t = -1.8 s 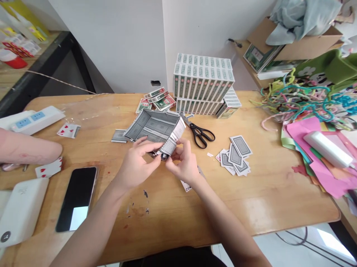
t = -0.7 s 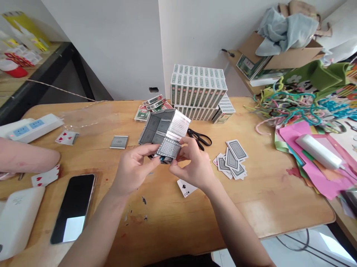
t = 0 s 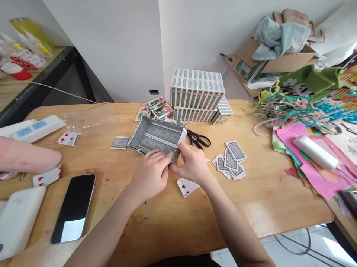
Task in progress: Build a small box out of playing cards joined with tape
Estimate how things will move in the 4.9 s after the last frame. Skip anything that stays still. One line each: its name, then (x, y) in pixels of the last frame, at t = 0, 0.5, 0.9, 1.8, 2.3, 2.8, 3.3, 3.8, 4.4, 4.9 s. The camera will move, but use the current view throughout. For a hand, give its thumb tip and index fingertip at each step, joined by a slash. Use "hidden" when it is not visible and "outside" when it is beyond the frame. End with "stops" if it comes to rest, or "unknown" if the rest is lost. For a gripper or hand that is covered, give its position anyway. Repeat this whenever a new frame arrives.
box made of playing cards: (158, 139) (161, 142) (158, 141) (157, 141) (156, 141) (155, 141) (153, 140) (153, 140) (158, 145) (169, 146)
left hand: (166, 164)/(178, 156) (169, 184)/(173, 172) (172, 185)/(169, 166) (171, 182)/(167, 168) (161, 179)/(162, 172) (158, 178)/(162, 174) (158, 178)/(162, 175) (159, 178)/(162, 175) (159, 173)/(157, 147) (163, 166)/(163, 145)
right hand: (176, 162)/(180, 158) (175, 163)/(182, 159) (173, 163)/(179, 161) (170, 166)/(178, 166) (168, 167)/(174, 163) (167, 166)/(175, 166) (165, 166)/(171, 164) (167, 165)/(174, 167) (180, 162)/(185, 159) (178, 161)/(186, 128)

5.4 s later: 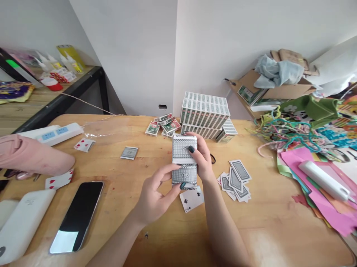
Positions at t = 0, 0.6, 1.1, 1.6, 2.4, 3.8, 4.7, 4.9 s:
box made of playing cards: (184, 160) (179, 163) (179, 163) (179, 163) (178, 160) (174, 160) stops
left hand: (178, 184)/(179, 168) (170, 184)/(175, 172) (170, 182)/(174, 176) (174, 182)/(178, 177) (182, 182)/(183, 174) (177, 183)/(183, 174) (176, 185)/(181, 176) (177, 187)/(182, 178)
right hand: (191, 148)/(187, 136) (184, 149)/(181, 139) (184, 149)/(181, 140) (184, 149)/(180, 140) (183, 148)/(180, 140) (180, 148)/(178, 138) (178, 149)/(175, 138) (181, 146)/(176, 140)

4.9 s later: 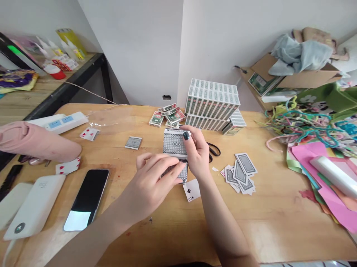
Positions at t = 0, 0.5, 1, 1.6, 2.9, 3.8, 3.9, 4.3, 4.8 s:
box made of playing cards: (176, 151) (175, 150) (174, 149) (177, 148) (172, 146) (187, 149) (188, 153) (188, 159) (189, 161)
left hand: (180, 177)/(185, 168) (178, 174)/(182, 170) (174, 172)/(180, 169) (179, 175)/(184, 172) (167, 157)/(166, 148) (170, 161)/(173, 150) (170, 166)/(175, 155) (165, 175)/(168, 166) (162, 180)/(161, 174)
right hand: (186, 136)/(180, 129) (186, 137)/(180, 131) (188, 137)/(179, 134) (186, 143)/(179, 138) (196, 131)/(194, 123) (200, 137)/(193, 138) (201, 138)/(195, 138) (200, 141)/(196, 141) (201, 140)/(198, 142)

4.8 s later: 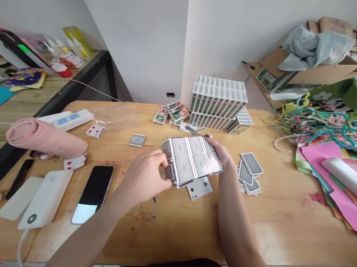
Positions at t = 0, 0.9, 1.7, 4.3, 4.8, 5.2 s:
box made of playing cards: (192, 159) (201, 162) (210, 159) (197, 156) (188, 137) (191, 152)
left hand: (165, 178)/(164, 172) (167, 180)/(169, 180) (189, 187)/(192, 163) (186, 179)/(193, 163) (193, 179)/(174, 140) (190, 174)/(192, 161)
right hand: (205, 139)/(202, 140) (218, 135)/(212, 133) (228, 134)/(217, 134) (206, 135)/(198, 135) (208, 132)/(190, 132) unknown

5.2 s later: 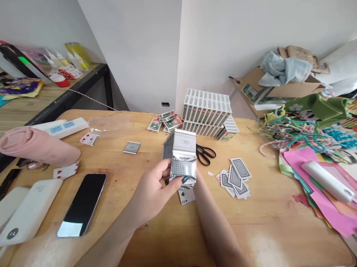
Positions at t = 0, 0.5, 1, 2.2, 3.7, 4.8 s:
box made of playing cards: (181, 157) (163, 158) (161, 159) (168, 152) (165, 153) (160, 163)
two of spades card: (187, 195) (187, 195) (188, 193) (197, 170) (182, 167) (182, 167)
red hearts card with gray patterned back: hidden hidden hidden hidden (220, 174) (174, 151)
left hand: (180, 177)/(183, 165) (161, 185)/(172, 182) (172, 184)/(176, 179) (173, 175)/(172, 181) (169, 172)/(177, 175) (164, 140)/(166, 134)

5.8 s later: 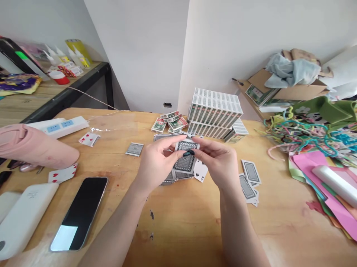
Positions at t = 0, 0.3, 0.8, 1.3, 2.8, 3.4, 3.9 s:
box made of playing cards: (172, 167) (172, 167) (172, 167) (172, 167) (172, 167) (172, 153) (171, 154)
red hearts card with gray patterned back: (186, 157) (184, 155) (185, 155) (183, 155) (186, 154) (196, 197) (191, 193)
left hand: (184, 150)/(185, 136) (181, 149)/(185, 141) (178, 147)/(183, 142) (177, 145)/(185, 144) (178, 147)/(180, 143) (180, 172)/(187, 178) (185, 171)/(184, 180)
right hand: (192, 151)/(191, 140) (194, 148)/(187, 144) (194, 147)/(187, 145) (195, 148)/(186, 146) (188, 145)/(187, 146) (195, 177)/(197, 189) (193, 176)/(199, 190)

